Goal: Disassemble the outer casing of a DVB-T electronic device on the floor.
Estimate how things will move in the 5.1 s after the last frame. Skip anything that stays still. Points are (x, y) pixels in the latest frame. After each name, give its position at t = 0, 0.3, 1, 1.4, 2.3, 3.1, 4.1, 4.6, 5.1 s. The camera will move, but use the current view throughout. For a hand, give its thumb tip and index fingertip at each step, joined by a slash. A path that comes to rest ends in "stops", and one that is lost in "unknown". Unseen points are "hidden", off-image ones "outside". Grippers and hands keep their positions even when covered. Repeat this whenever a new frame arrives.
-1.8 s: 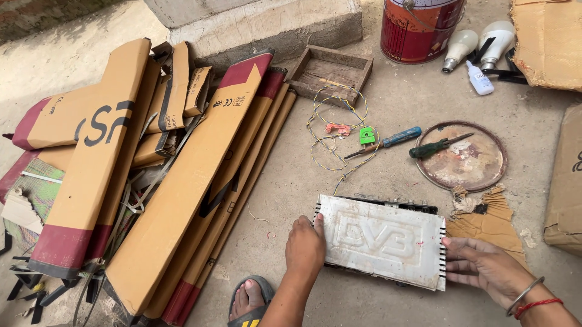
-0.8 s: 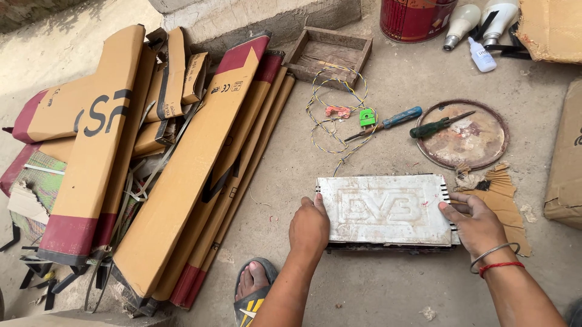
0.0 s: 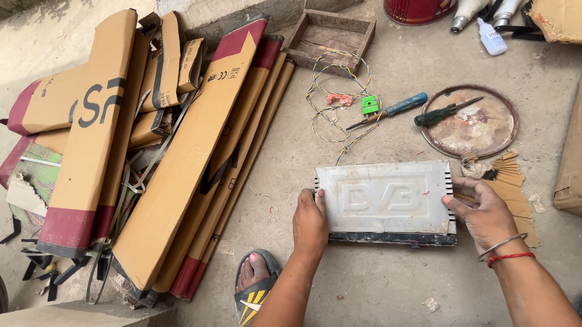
white metal DVB cover: (385, 198) (386, 200) (385, 203) (387, 204) (394, 217) (395, 223) (392, 222) (390, 220) (390, 217)
black device chassis with circuit boards: (387, 209) (388, 209) (387, 212) (387, 213) (394, 222) (395, 227) (392, 227) stops
left hand: (320, 190)/(314, 196) (323, 187)/(317, 198) (325, 192)/(309, 191) (352, 254)/(350, 165) (335, 173)/(316, 183) (336, 176)/(328, 172) (334, 180)/(315, 189) stops
right hand: (445, 200)/(452, 182) (446, 205)/(453, 189) (445, 213)/(455, 195) (453, 261)/(439, 174) (473, 184)/(464, 185) (460, 191)/(468, 202) (446, 183)/(458, 191) (445, 179)/(455, 188) (445, 174)/(456, 183)

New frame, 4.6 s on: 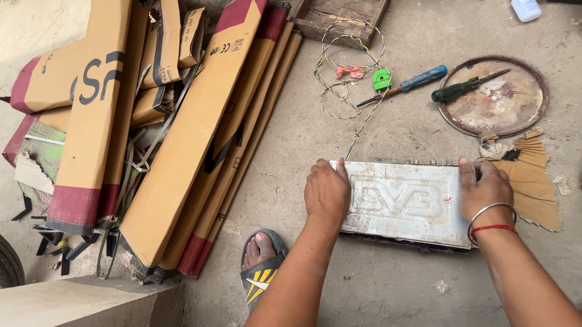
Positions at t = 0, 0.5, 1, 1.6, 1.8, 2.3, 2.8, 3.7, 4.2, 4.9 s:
white metal DVB cover: (401, 203) (401, 200) (397, 202) (402, 204) (401, 204) (402, 209) (406, 205) (409, 211) (415, 208) (402, 187)
black device chassis with circuit boards: (401, 209) (400, 208) (397, 208) (402, 208) (401, 209) (403, 207) (407, 206) (410, 206) (415, 201) (400, 190)
left hand: (341, 162)/(326, 172) (340, 161)/(327, 171) (339, 158)/(326, 166) (341, 159)/(327, 166) (343, 158)/(327, 170) (356, 165)/(336, 159) (352, 160)/(335, 167) (367, 174)/(338, 167) (369, 153)/(346, 155) (343, 141)/(337, 144)
right hand: (462, 161)/(473, 170) (463, 155)/(474, 165) (465, 159)/(475, 167) (466, 157)/(479, 172) (467, 157)/(478, 173) (476, 169)/(478, 184) (471, 158)/(480, 170) (472, 158)/(475, 160) (504, 152)/(498, 169) (486, 171)/(487, 141)

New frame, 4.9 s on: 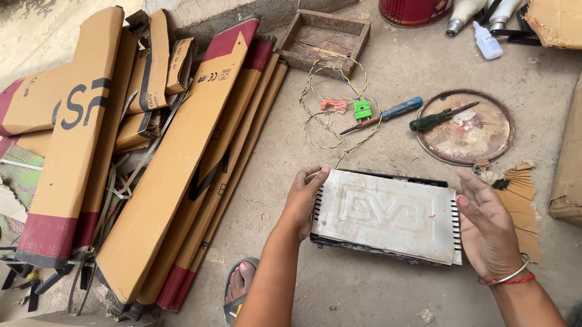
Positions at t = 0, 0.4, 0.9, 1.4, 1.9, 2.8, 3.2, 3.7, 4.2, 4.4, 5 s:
white metal DVB cover: (386, 215) (384, 220) (388, 217) (385, 217) (384, 219) (384, 216) (382, 222) (381, 217) (385, 238) (387, 229) (391, 218)
black device chassis with circuit boards: (384, 218) (385, 221) (385, 221) (385, 221) (385, 221) (385, 221) (385, 221) (381, 215) (387, 230) (388, 225) (387, 220)
left hand: (328, 170)/(323, 172) (360, 282)/(376, 191) (373, 267)/(401, 178) (373, 260)/(391, 175) (374, 258)/(385, 174) (374, 260)/(386, 175) (336, 179)/(292, 148) (327, 191)/(311, 185) (328, 179)/(325, 187) (343, 176)/(321, 180) (338, 209)/(316, 176)
right hand: (461, 200)/(461, 172) (449, 291)/(448, 196) (441, 273)/(433, 181) (441, 271)/(422, 181) (440, 268)/(443, 177) (407, 194)/(426, 164) (456, 184)/(472, 153) (437, 186)/(446, 177) (427, 221)/(445, 201) (421, 212)/(446, 193) (343, 255)/(330, 179)

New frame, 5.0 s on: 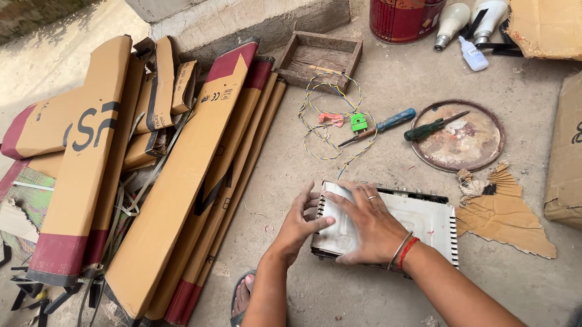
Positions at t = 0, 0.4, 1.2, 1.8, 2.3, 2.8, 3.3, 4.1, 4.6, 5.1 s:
white metal DVB cover: (386, 225) (384, 226) (385, 226) (391, 234) (388, 233) (393, 232) (377, 246) (299, 278) (290, 250) (322, 260)
black device chassis with circuit boards: (382, 227) (381, 228) (380, 235) (385, 241) (392, 224) stops
left hand: (334, 218)/(312, 187) (337, 259)/(319, 199) (334, 261)/(322, 201) (337, 264)/(329, 209) (335, 213)/(318, 209) (326, 202)/(319, 213) (313, 208)/(314, 214) (293, 199)/(296, 209) (208, 165)/(268, 177) (224, 167)/(281, 179)
right hand: (341, 263)/(326, 189) (340, 260)/(322, 193) (344, 257)/(328, 192) (349, 261)/(336, 194) (433, 211)/(454, 207) (435, 216)/(460, 212) (444, 232)/(435, 231) outside/(330, 320) (328, 319)/(327, 285) (365, 261)/(357, 238)

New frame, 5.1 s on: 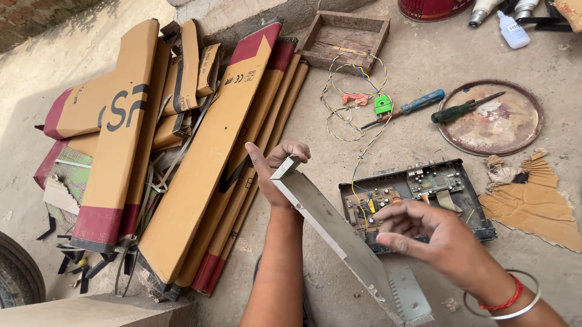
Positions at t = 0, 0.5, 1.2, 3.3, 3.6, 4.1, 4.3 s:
white metal DVB cover: (341, 241) (338, 238) (383, 249) hidden (541, 173) (414, 200) (395, 194)
left hand: (245, 147)/(301, 160) (242, 150)/(294, 161) (294, 182)/(311, 177) (354, 195)/(349, 179) (354, 195)/(350, 178) (326, 183)/(337, 188) (331, 187)/(336, 193)
right hand: (385, 243)/(378, 221) (412, 209)/(398, 203) (429, 273)/(405, 213) unknown

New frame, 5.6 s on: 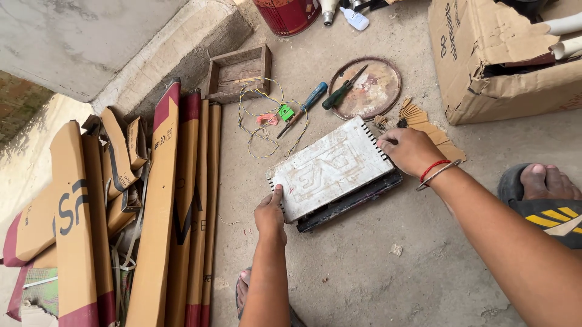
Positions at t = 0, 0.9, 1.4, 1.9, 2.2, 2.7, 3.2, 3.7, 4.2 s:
white metal DVB cover: (331, 169) (334, 167) (334, 169) (332, 166) (316, 155) (281, 142) (336, 211) (350, 201) (339, 188)
left hand: (278, 187)/(280, 193) (285, 187)/(288, 194) (288, 189)/(287, 196) (285, 188)/(284, 195) (259, 175)/(260, 173) (264, 160)/(253, 146) (298, 198)/(311, 180) (283, 215)/(281, 210) (272, 206)/(277, 209)
right hand: (380, 143)/(384, 141) (378, 145)/(381, 137) (378, 151)/(377, 138) (377, 149)/(375, 132) (369, 155)/(373, 119) (320, 193)/(326, 162) (356, 145)/(350, 137) (396, 162)/(391, 161) (379, 153)/(386, 141)

